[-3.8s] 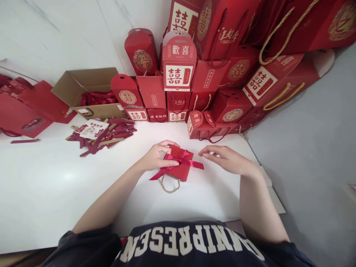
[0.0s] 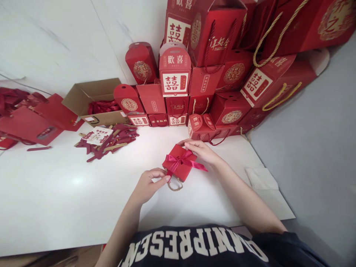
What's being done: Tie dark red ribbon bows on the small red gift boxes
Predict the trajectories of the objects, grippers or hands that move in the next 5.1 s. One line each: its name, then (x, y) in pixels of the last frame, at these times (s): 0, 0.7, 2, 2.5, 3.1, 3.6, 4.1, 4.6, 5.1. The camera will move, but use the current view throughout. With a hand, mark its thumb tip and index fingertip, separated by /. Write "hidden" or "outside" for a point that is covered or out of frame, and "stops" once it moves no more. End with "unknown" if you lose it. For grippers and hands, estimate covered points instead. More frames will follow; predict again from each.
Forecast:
small red gift box with bow and gold cord handle: (179, 162) (169, 171) outside outside hidden hidden hidden hidden hidden
small red gift box with printed flaps and red cord handle: (201, 127) (201, 127) (201, 127) (197, 129) (175, 150) (176, 151) (169, 152) stops
left hand: (170, 177)/(169, 184) (180, 184)/(148, 156) (64, 147)/(14, 142) (166, 169)/(173, 161) (167, 161)/(167, 153) (164, 159)/(167, 157) (163, 166)/(166, 151) (118, 106)/(121, 109) unknown
right hand: (185, 144)/(183, 151) (191, 158)/(184, 167) (193, 155)/(192, 157) (208, 125)/(206, 113) (190, 149)/(184, 135) (188, 150)/(183, 140) (179, 168)/(173, 152) (190, 156)/(185, 150) (189, 157)/(184, 154)

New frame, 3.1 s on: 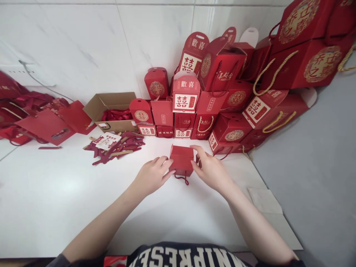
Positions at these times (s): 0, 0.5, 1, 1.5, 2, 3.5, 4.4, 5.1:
dark red satin ribbon: hidden hidden hidden hidden hidden (177, 159) (185, 160) (194, 158)
left hand: (173, 171)/(173, 163) (170, 169)/(173, 167) (169, 175)/(174, 161) (132, 115)/(134, 118) unknown
right hand: (195, 162)/(191, 148) (194, 162)/(189, 151) (184, 179)/(180, 162) (196, 169)/(191, 162) (194, 169)/(189, 165) (193, 162)/(184, 160) (184, 162)/(185, 165) (196, 155)/(201, 162)

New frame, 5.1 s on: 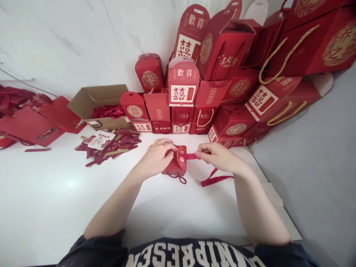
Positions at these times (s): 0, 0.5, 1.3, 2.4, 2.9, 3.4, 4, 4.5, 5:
small red gift box with printed flaps and red cord handle: (175, 161) (175, 160) (175, 159) (174, 161) (173, 161) (173, 161) (172, 160) (169, 163) (167, 163)
dark red satin ribbon: (194, 156) (189, 157) (189, 170) (188, 171) (187, 171) (188, 171) (178, 157) (173, 160) (164, 154)
left hand: (172, 152)/(178, 151) (177, 154)/(178, 155) (165, 154)/(165, 145) (165, 154)/(166, 151) (164, 148)/(164, 151) (160, 148)/(160, 150) (148, 138)/(143, 144) (137, 148)/(139, 139) (116, 142)/(119, 139)
right hand: (196, 153)/(201, 161) (190, 154)/(195, 161) (171, 144)/(174, 152) (168, 148)/(168, 156) (168, 149)/(168, 156) (170, 152)/(169, 147) (189, 146)/(188, 146) (190, 161)/(187, 167) (186, 171)/(184, 168)

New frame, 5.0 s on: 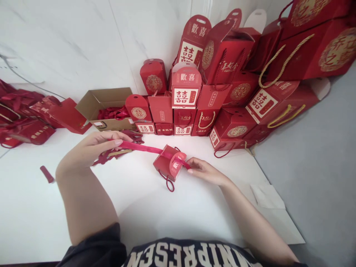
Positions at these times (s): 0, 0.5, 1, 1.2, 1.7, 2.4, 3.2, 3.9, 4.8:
small red gift box with printed flaps and red cord handle: (170, 163) (169, 168) (167, 175) (170, 175) (173, 175) (173, 175) (174, 174) (178, 174) (180, 174)
dark red satin ribbon: (167, 154) (168, 161) (167, 165) (176, 164) (177, 159) (178, 158) (184, 146) (181, 148) (182, 158)
left hand: (122, 142)/(125, 139) (103, 140)/(94, 152) (104, 139)/(98, 156) (132, 144)/(131, 151) (184, 151)/(176, 151) (183, 148)/(176, 152) (173, 179)/(182, 162) (178, 172)/(182, 170) (180, 171)/(177, 173)
right hand: (188, 171)/(186, 168) (211, 154)/(215, 159) (241, 129)/(242, 129) (252, 119)/(248, 126) (185, 145)/(184, 149) (184, 146)/(184, 152) (197, 122)/(197, 134) (190, 128)/(192, 139) (189, 169)/(186, 162)

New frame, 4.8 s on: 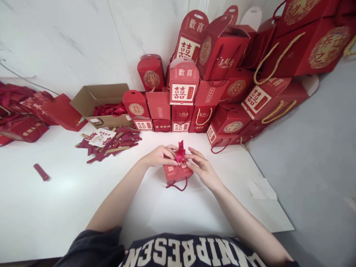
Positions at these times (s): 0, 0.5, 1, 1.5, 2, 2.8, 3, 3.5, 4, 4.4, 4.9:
dark red satin ribbon: (180, 154) (181, 154) (190, 159) (176, 164) (170, 167) (172, 167) (171, 167) (171, 168) (183, 165) (184, 163) (186, 162)
left hand: (178, 166)/(175, 167) (178, 166)/(179, 166) (178, 163)/(177, 168) (178, 165)/(179, 168) (178, 166)/(172, 168) (178, 166)/(180, 166) (177, 166)/(179, 166) (178, 166)/(179, 166) (175, 158)/(177, 158) (177, 157)/(179, 157) (177, 157)/(180, 157)
right hand: (187, 163)/(183, 157) (186, 151)/(183, 153) (181, 171)/(183, 172) (147, 193)/(149, 197) (174, 151)/(175, 156) (186, 178)/(181, 181) (185, 177)/(179, 180) (186, 175)/(183, 176) (183, 156)/(177, 156) (183, 156)/(182, 156) (187, 156)/(182, 153)

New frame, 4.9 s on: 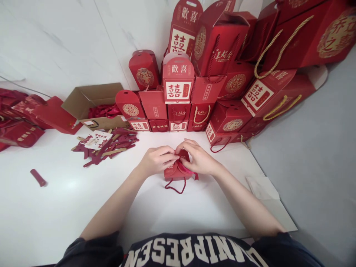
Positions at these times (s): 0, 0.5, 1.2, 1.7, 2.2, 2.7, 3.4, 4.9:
dark red satin ribbon: (184, 165) (185, 165) (187, 152) (192, 158) (193, 156) (187, 155) (186, 152) (181, 162)
left hand: (174, 159)/(177, 159) (175, 161)/(177, 160) (176, 161)/(177, 160) (175, 162)/(178, 161) (175, 161)/(178, 160) (176, 160)/(177, 159) (176, 161)/(180, 161) (173, 163)/(166, 166)
right hand: (184, 158)/(179, 156) (187, 156)/(183, 155) (200, 143)/(193, 143) (192, 149)/(191, 157) (187, 150)/(195, 164) (188, 157)/(186, 155) (194, 147)/(187, 142) (194, 161)/(195, 158)

